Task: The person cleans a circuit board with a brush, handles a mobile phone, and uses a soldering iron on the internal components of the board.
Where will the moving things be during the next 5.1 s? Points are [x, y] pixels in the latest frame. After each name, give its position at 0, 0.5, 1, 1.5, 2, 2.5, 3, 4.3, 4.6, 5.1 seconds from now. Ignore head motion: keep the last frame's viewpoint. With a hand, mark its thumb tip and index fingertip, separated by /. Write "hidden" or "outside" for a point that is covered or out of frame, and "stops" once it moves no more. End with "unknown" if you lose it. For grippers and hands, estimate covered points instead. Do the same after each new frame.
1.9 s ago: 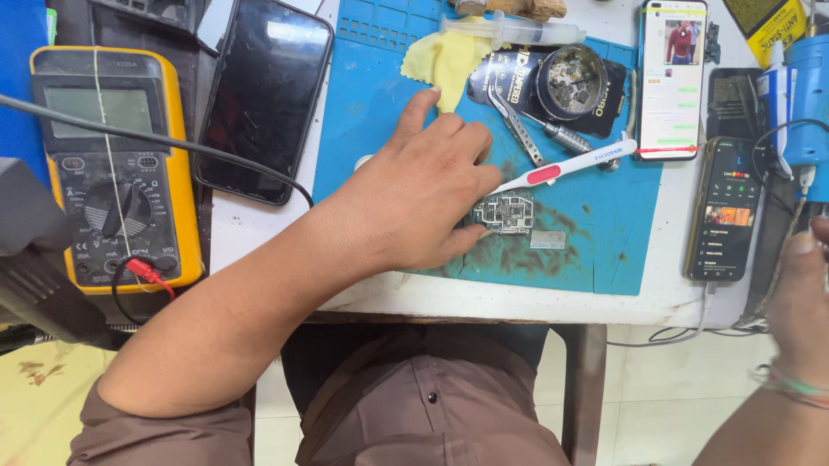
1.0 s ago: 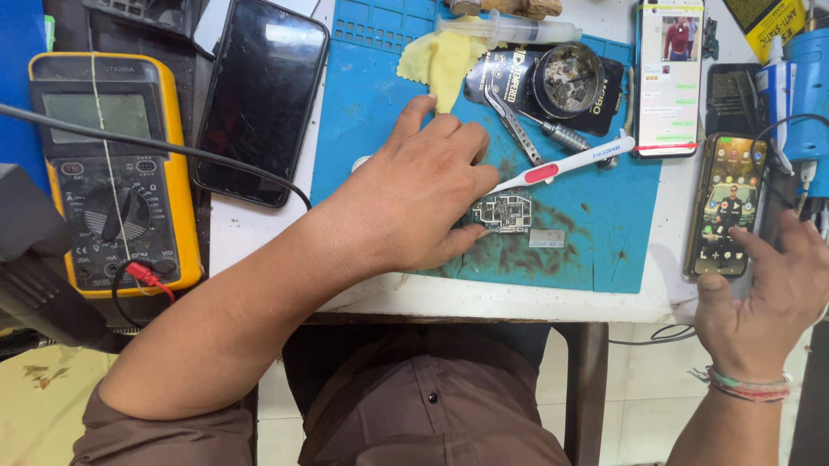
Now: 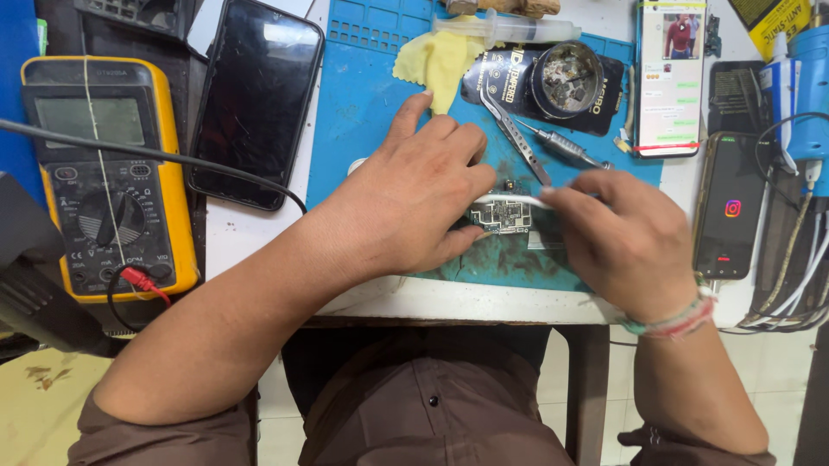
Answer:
white and red toothbrush: [544, 203] [554, 225] [551, 230] [725, 344] [760, 307] [710, 300] [540, 239] [542, 235] [538, 230] [520, 223]
right hand: [563, 212]/[547, 191] [552, 229]/[549, 207] [542, 236]/[540, 213] [721, 308]/[744, 284] [748, 313]/[776, 282] [685, 307]/[734, 276] [533, 245]/[547, 237] [541, 246]/[543, 233] [539, 239]/[542, 230] [520, 234]/[525, 221]

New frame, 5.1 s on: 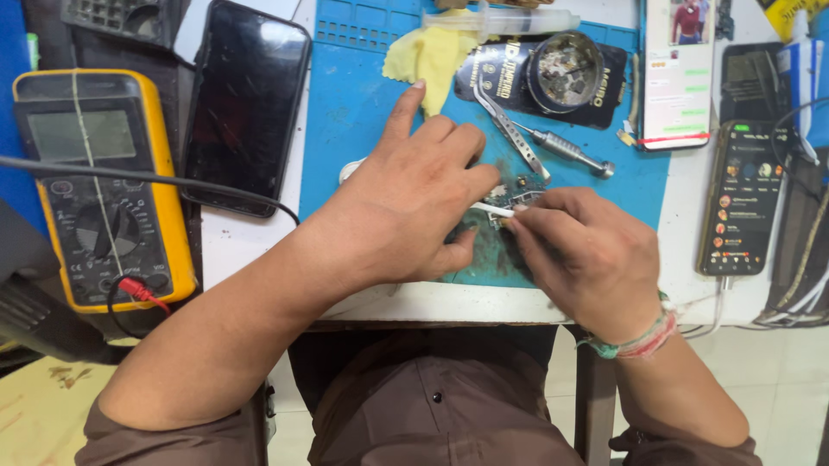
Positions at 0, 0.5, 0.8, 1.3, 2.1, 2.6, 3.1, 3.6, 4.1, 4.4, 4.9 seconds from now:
white and red toothbrush: [517, 215] [613, 321] [782, 270] [680, 278] [539, 215] [533, 223] [571, 208] [577, 221] [556, 223] [584, 227] [566, 232]
small phone circuit board: [503, 207] [509, 215] [500, 211] [488, 212] [484, 212] [492, 207] [492, 208] [486, 213] [492, 208] [490, 209] [486, 212]
left hand: [468, 236]/[475, 188] [491, 249]/[486, 187] [477, 243]/[478, 187] [457, 240]/[463, 185] [458, 240]/[466, 175] [456, 237]/[468, 179] [477, 243]/[465, 180] [466, 242]/[468, 189] [461, 239]/[468, 190] [462, 251]/[472, 190] [470, 255]/[475, 174]
right hand: [518, 226]/[522, 212] [592, 279]/[589, 255] [774, 283]/[782, 255] [685, 276]/[675, 241] [532, 221]/[536, 211] [525, 227]/[535, 219] [567, 204]/[579, 207] [571, 223]/[576, 214] [551, 232]/[562, 224] [576, 232]/[583, 219] [559, 235]/[570, 226]

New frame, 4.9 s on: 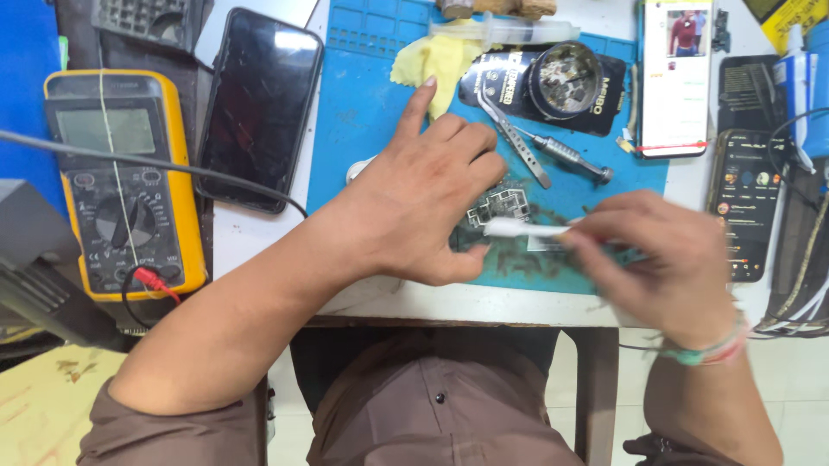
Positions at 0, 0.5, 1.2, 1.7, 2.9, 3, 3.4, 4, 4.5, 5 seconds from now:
white and red toothbrush: [573, 233] [576, 214] [492, 222] [498, 232] [819, 246] [820, 234] [809, 202] [807, 205] [677, 240] [797, 233]
left hand: [478, 253]/[485, 173] [480, 246]/[489, 182] [476, 240]/[488, 180] [477, 244]/[487, 181] [475, 246]/[482, 183] [469, 247]/[481, 184] [464, 248]/[478, 181] [462, 247]/[479, 178] [466, 250]/[480, 180] [469, 250]/[478, 182]
right hand: [565, 235]/[577, 227] [564, 222]/[576, 215] [498, 235]/[507, 224] [500, 241]/[510, 231] [785, 241]/[803, 194] [785, 230]/[788, 190] [791, 221]/[787, 181] [789, 218]/[788, 181] [651, 242]/[683, 216] [772, 255]/[771, 206]

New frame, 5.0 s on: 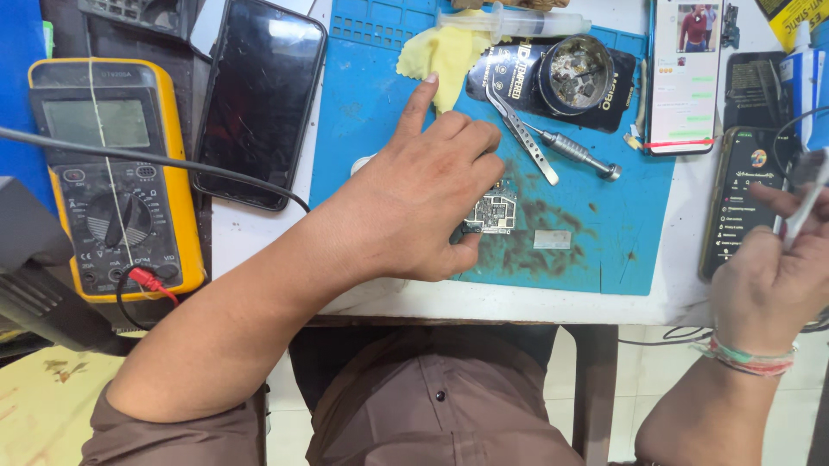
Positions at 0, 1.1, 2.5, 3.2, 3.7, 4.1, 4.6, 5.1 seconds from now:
white and red toothbrush: [795, 225] [552, 234] [550, 237] [580, 207] [565, 208] [539, 188] stops
small phone circuit board: [487, 214] [487, 216] [489, 204] [473, 194] [461, 200] [470, 192] [471, 197] [467, 202]
left hand: [471, 245]/[480, 176] [473, 244]/[484, 174] [467, 240]/[482, 166] [458, 226]/[473, 151] [454, 222]/[470, 151] [451, 225]/[461, 162] stops
right hand: [771, 248]/[771, 199] [553, 238]/[553, 224] [539, 237]/[538, 223] [537, 206]/[543, 196] [532, 216]/[531, 208] [534, 208]/[531, 195] [529, 211]/[530, 197] [521, 211]/[518, 196]

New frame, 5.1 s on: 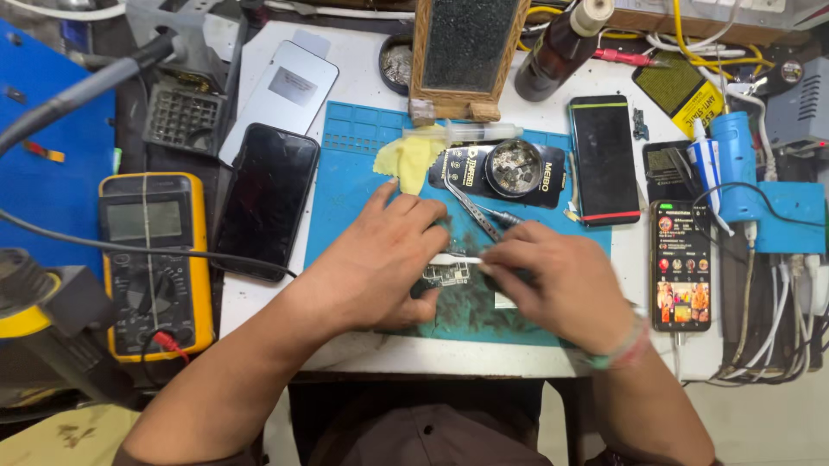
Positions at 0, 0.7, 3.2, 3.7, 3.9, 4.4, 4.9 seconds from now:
white and red toothbrush: [488, 261] [483, 209] stops
dark green iPhone: hidden hidden hidden hidden hidden [482, 246] [465, 232]
clear phone case: hidden hidden hidden hidden hidden [482, 246] [465, 232]
left hand: [433, 298]/[436, 242] [439, 301]/[445, 246] [433, 214]/[432, 192] [436, 223]/[430, 176] [439, 228]/[433, 177] [450, 238]/[474, 222] [451, 258]/[462, 214]
right hand: [491, 277]/[487, 265] [669, 350]/[719, 329] unknown

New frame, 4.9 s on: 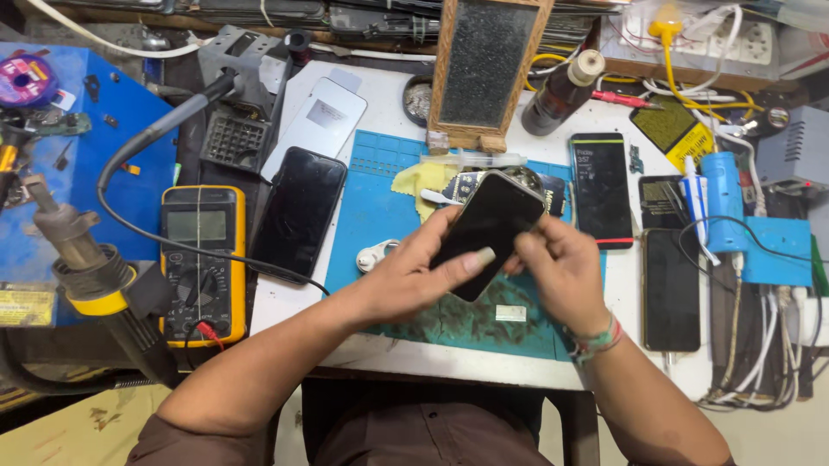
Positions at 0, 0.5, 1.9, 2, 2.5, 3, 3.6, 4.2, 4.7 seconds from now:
dark green iPhone: [486, 236] [433, 215] [477, 266] [477, 266] [486, 273] [469, 255] [374, 179] [356, 193] [393, 208]
clear phone case: [486, 236] [433, 215] [479, 266] [479, 266] [489, 270] [481, 255] [503, 234] [476, 221] [465, 220]
left hand: [471, 252]/[484, 219] [392, 171]/[486, 195] [480, 291]/[494, 215] [482, 290]/[495, 215] [484, 298]/[505, 229] [484, 289]/[498, 205] [287, 148]/[405, 123] [243, 164]/[398, 132] [354, 161]/[405, 161]
right hand: [523, 242]/[506, 223] [582, 289]/[521, 244] [539, 243]/[518, 260] [540, 242]/[519, 260] [545, 242]/[513, 249] [520, 269]/[519, 224] [563, 242]/[558, 210] [522, 241]/[522, 200] [483, 270]/[509, 201]

